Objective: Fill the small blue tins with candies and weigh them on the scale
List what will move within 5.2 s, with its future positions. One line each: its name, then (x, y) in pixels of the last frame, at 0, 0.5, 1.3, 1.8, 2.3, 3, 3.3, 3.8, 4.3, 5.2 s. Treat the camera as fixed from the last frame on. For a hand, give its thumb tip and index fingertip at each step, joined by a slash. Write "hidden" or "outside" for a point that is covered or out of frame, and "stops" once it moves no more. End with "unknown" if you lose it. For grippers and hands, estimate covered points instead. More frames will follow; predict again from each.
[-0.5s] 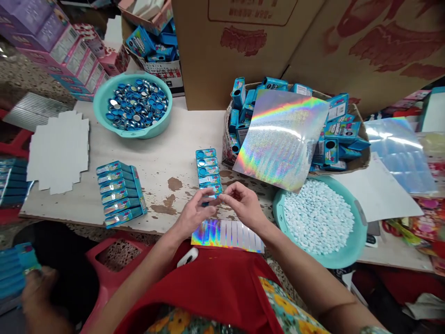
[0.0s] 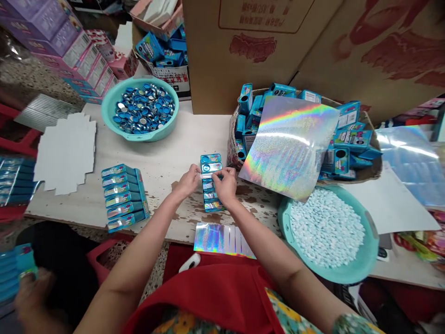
holographic sticker strip: hidden hidden (217, 226) (207, 173) (210, 167) hidden hidden hidden hidden hidden
holographic sticker strip: hidden hidden hidden hidden hidden hidden (212, 232) (205, 184) (202, 159) (205, 156)
left hand: (199, 176)/(201, 173) (200, 201)/(199, 203) (210, 219)/(213, 222) (200, 175)/(201, 171) (197, 176)/(196, 175) (210, 223)/(211, 225) (208, 219)/(211, 220) (206, 188)/(207, 188) (200, 161)/(200, 156) (200, 158)/(197, 152)
right hand: (215, 174)/(215, 176) (226, 200)/(227, 194) (223, 223)/(228, 227) (211, 168)/(212, 171) (219, 167)/(221, 160) (219, 238)/(213, 231) (217, 226)/(221, 230) (206, 183)/(210, 186) (210, 155)/(210, 157) (212, 157)/(213, 153)

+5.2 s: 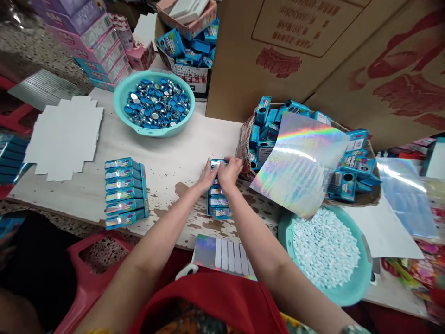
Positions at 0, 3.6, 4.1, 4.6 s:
partly used holographic sticker sheet: (224, 255) (319, 319) (415, 260) (420, 237)
large holographic sheet: (300, 164) (295, 166) (365, 229) (419, 186)
blank white backing sheet: hidden (264, 287) (363, 209) (363, 231)
left hand: (212, 164)/(208, 158) (297, 163)/(286, 154) outside/(415, 214) outside
right hand: (224, 165)/(225, 161) outside outside outside

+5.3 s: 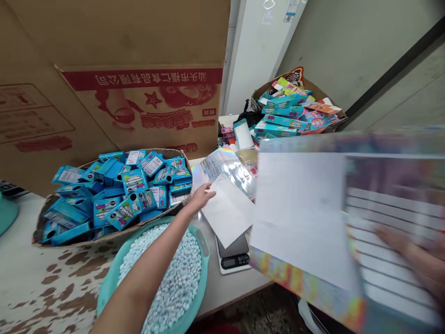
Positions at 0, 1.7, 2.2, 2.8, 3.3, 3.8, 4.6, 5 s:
white paper with handwritten notes: (229, 210) outside outside (38, 303) (37, 303) (55, 313) (61, 305) (61, 305)
slim pen: hidden hidden hidden outside (30, 302) (51, 301) (26, 304) (20, 302)

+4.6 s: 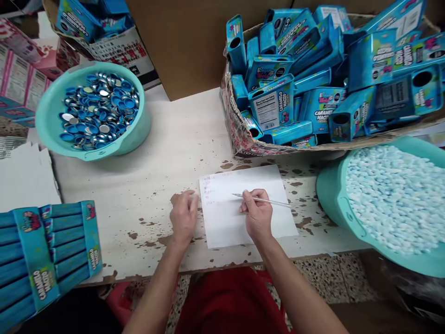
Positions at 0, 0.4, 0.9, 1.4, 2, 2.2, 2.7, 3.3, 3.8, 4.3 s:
slim pen: (263, 200) (234, 197) (234, 201) (234, 200) (230, 199) (230, 199) (232, 200) (329, 277) outside outside
left hand: (198, 196)/(195, 191) (206, 204)/(207, 196) (200, 202)/(201, 192) (200, 200)/(201, 192) (199, 200)/(200, 191) (199, 200)/(200, 192) (201, 201)/(202, 192) (224, 258)/(217, 240) outside outside
right hand: (246, 192)/(251, 196) (217, 192)/(218, 190) (217, 193)/(218, 196) (217, 193)/(217, 192) (215, 192)/(214, 194) (215, 193)/(215, 196) (217, 193)/(217, 196) (285, 259)/(280, 258) outside outside

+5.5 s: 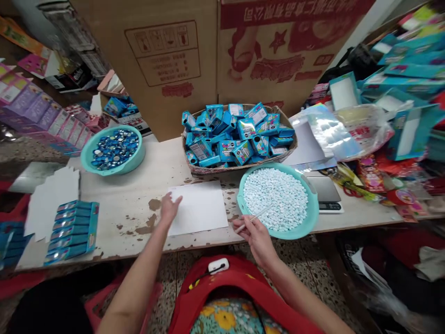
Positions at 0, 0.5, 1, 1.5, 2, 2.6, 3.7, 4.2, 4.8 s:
partly used holographic sticker sheet: hidden hidden hidden (367, 118) (352, 122) (338, 126) hidden hidden hidden
blank white backing sheet: (305, 145) (305, 145) (305, 145) (305, 145) (302, 141) (299, 137) (308, 138) stops
white paper with handwritten notes: (197, 207) (266, 176) (359, 136) (388, 136) (370, 139) (338, 132) hidden hidden hidden
teal basin of white candies: (277, 199) (277, 199) (277, 199) (277, 199) (277, 199) (277, 199) (278, 198) (231, 211) (225, 208)
right hand: (244, 217)/(240, 219) (247, 218)/(249, 193) outside/(440, 119) outside (421, 120)/(422, 125) (384, 129)/(373, 132) (316, 178)/(310, 182) (272, 193)/(274, 197) (358, 182)/(348, 183)

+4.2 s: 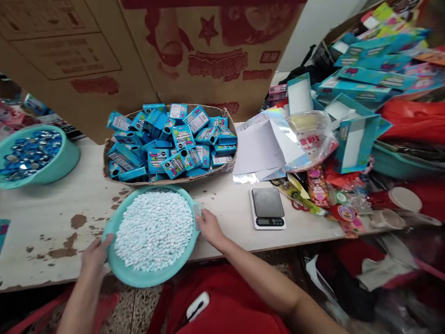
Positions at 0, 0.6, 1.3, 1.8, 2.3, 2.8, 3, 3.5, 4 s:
small digital scale: (268, 208) (268, 208) (222, 209) stops
small blue candy tin: (183, 137) (183, 137) (183, 137) (183, 137) (183, 137) (183, 137) (183, 136) (207, 238) (191, 237)
left hand: (113, 231)/(105, 237) (218, 207)/(213, 200) (213, 202)/(205, 201) (204, 244)/(206, 236) (201, 252)/(203, 245) (187, 180)/(167, 166) (194, 160)/(176, 146) (180, 235)/(179, 215) (159, 211)/(158, 211)
right hand: (197, 215)/(198, 220) (292, 203)/(287, 202) (240, 203)/(237, 204) (231, 239)/(231, 233) (231, 238)/(230, 232) (242, 244)/(238, 237) (239, 247)/(237, 241) (190, 255)/(198, 228) (169, 247)/(184, 232)

